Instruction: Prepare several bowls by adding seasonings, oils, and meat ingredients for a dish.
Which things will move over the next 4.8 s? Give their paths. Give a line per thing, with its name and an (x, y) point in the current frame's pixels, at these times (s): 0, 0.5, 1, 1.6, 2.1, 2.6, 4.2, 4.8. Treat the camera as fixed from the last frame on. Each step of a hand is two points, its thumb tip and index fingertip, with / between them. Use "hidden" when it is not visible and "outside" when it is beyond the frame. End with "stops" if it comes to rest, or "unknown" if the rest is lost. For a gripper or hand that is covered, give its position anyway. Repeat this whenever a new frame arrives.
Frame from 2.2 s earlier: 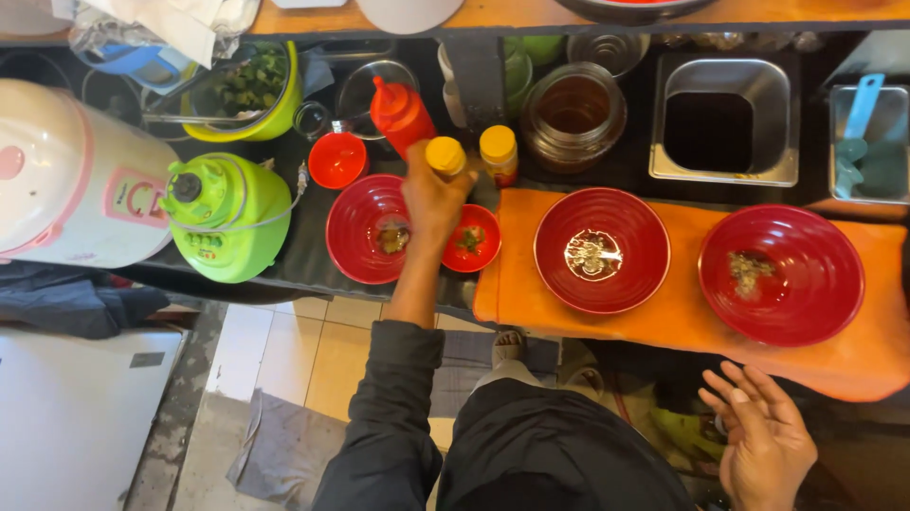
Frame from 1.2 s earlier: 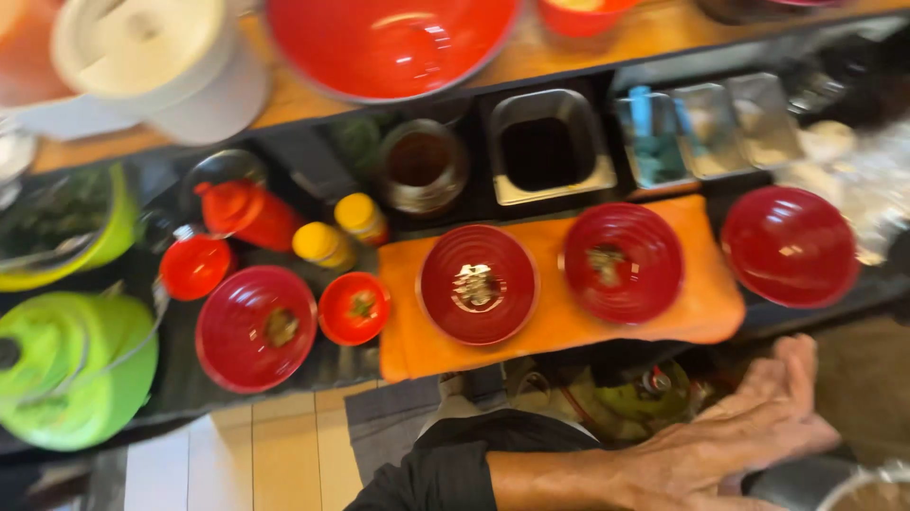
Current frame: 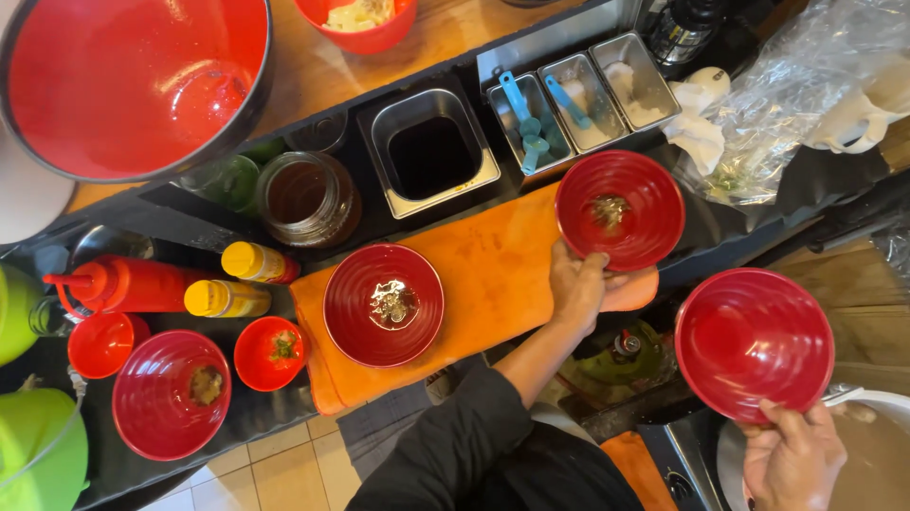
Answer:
red ribbed bowl with seasoning: (619, 212) (644, 204) (618, 206) stops
red ribbed bowl with oil and seasoning: (384, 304) (384, 304) (368, 313) (501, 256) stops
red ribbed bowl: (754, 345) (723, 339) (654, 348) (593, 382) (539, 367) (426, 367) (359, 310) (359, 310)
left hand: (600, 254)/(580, 231) (629, 244)/(600, 224) (383, 366)/(365, 358) (491, 290)/(478, 269) (281, 395)/(280, 387) (263, 389)/(264, 376) (647, 399)/(659, 348) (397, 423)/(403, 413)
right hand: (771, 403)/(781, 380) (748, 401)/(758, 376) (693, 398)/(703, 355) (657, 415)/(657, 372) (608, 389)/(598, 345) (498, 374)/(496, 345) unknown

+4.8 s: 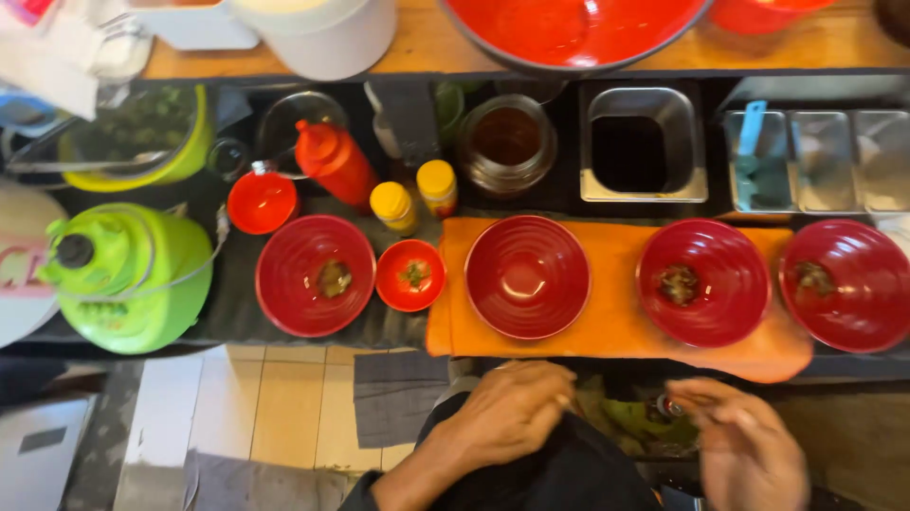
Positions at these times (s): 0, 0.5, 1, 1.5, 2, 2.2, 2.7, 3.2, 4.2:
red ribbed bowl: (526, 277) (533, 278) (531, 282) (528, 284) (528, 284) (528, 284) (537, 287) (540, 280) (555, 349)
left hand: (562, 399)/(568, 392) (499, 354)/(485, 321) (478, 353)/(399, 273) (496, 308)/(484, 255) (495, 310)/(490, 269) (497, 317)/(486, 267) (528, 340)/(536, 309) (599, 327)/(593, 259) (769, 211)/(767, 193)
right hand: (746, 411)/(718, 408) (572, 316)/(584, 289) (567, 335)/(578, 306) (595, 387)/(590, 360) (584, 367)/(578, 343) (571, 349)/(569, 324) (559, 333)/(563, 305) (555, 330)/(559, 302) (555, 375)/(567, 332)

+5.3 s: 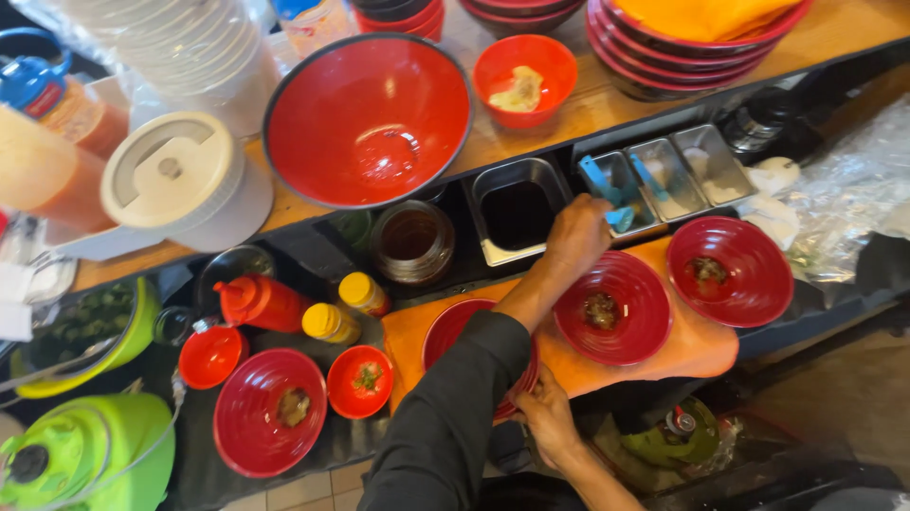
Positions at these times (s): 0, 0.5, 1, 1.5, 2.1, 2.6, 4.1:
red ribbed bowl: (478, 355) (612, 405) (724, 448) (780, 389) (809, 281) (793, 266) (865, 302)
small light blue measuring spoon: (648, 177) (675, 191) (667, 194) (673, 191) (681, 186) (662, 186) (713, 170)
left hand: (604, 219)/(609, 208) (670, 164)/(673, 160) (658, 172)/(679, 169) (664, 185)/(678, 171) (665, 172)/(667, 173) (657, 191)/(665, 186) (701, 168)/(712, 163)

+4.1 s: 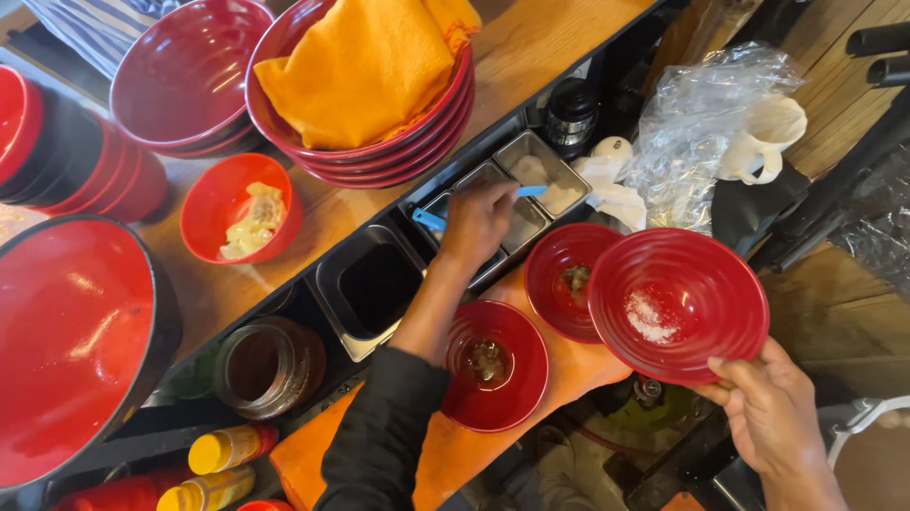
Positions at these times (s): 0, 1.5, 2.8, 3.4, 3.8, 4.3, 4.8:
red ribbed bowl: (678, 305) (687, 296) (667, 280) (687, 289) (695, 298) (697, 296) (672, 279)
small light blue measuring spoon: (528, 192) (544, 188) (627, 233) (554, 180) (547, 174) (555, 186) (548, 183)
left hand: (511, 198)/(520, 189) (531, 185)/(532, 181) (601, 223)/(604, 215) (542, 179)/(542, 171) (542, 175)/(548, 169) (541, 171)/(545, 169) (524, 177)/(525, 169)
right hand: (720, 356)/(717, 331) (733, 348)/(728, 321) (709, 327)/(704, 298) (729, 339)/(725, 311) (741, 348)/(735, 322) (744, 346)/(738, 322) (717, 327)/(710, 302)

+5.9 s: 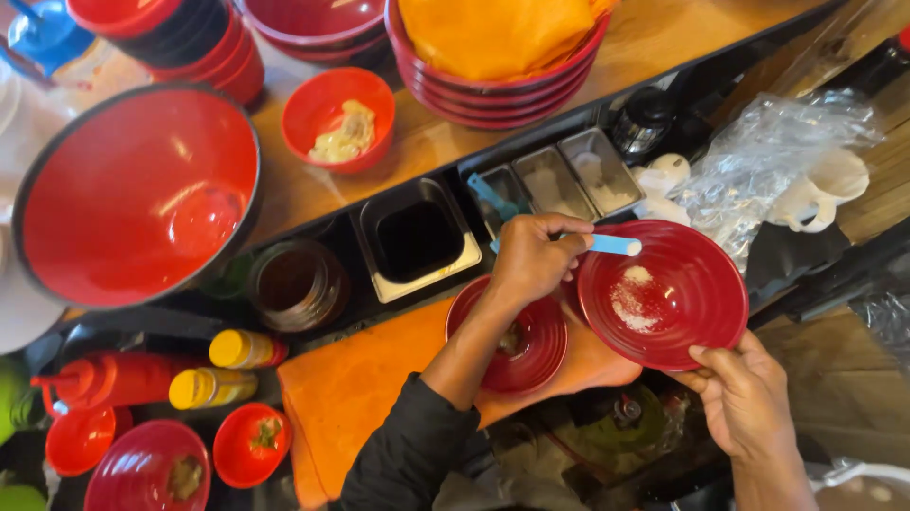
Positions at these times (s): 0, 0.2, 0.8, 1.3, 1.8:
red ribbed bowl: (663, 295) (635, 309) (617, 342) (632, 343) (690, 330)
small light blue measuring spoon: (611, 244) (583, 271) (553, 298) (564, 298) (603, 160)
left hand: (589, 235)/(591, 227) (556, 257)/(559, 251) (525, 292)/(530, 280) (543, 288)/(547, 276) (591, 167)/(594, 158)
right hand: (702, 347)/(700, 321) (674, 362)/(671, 338) (655, 399)/(653, 369) (669, 391)/(666, 362) (728, 373)/(718, 332)

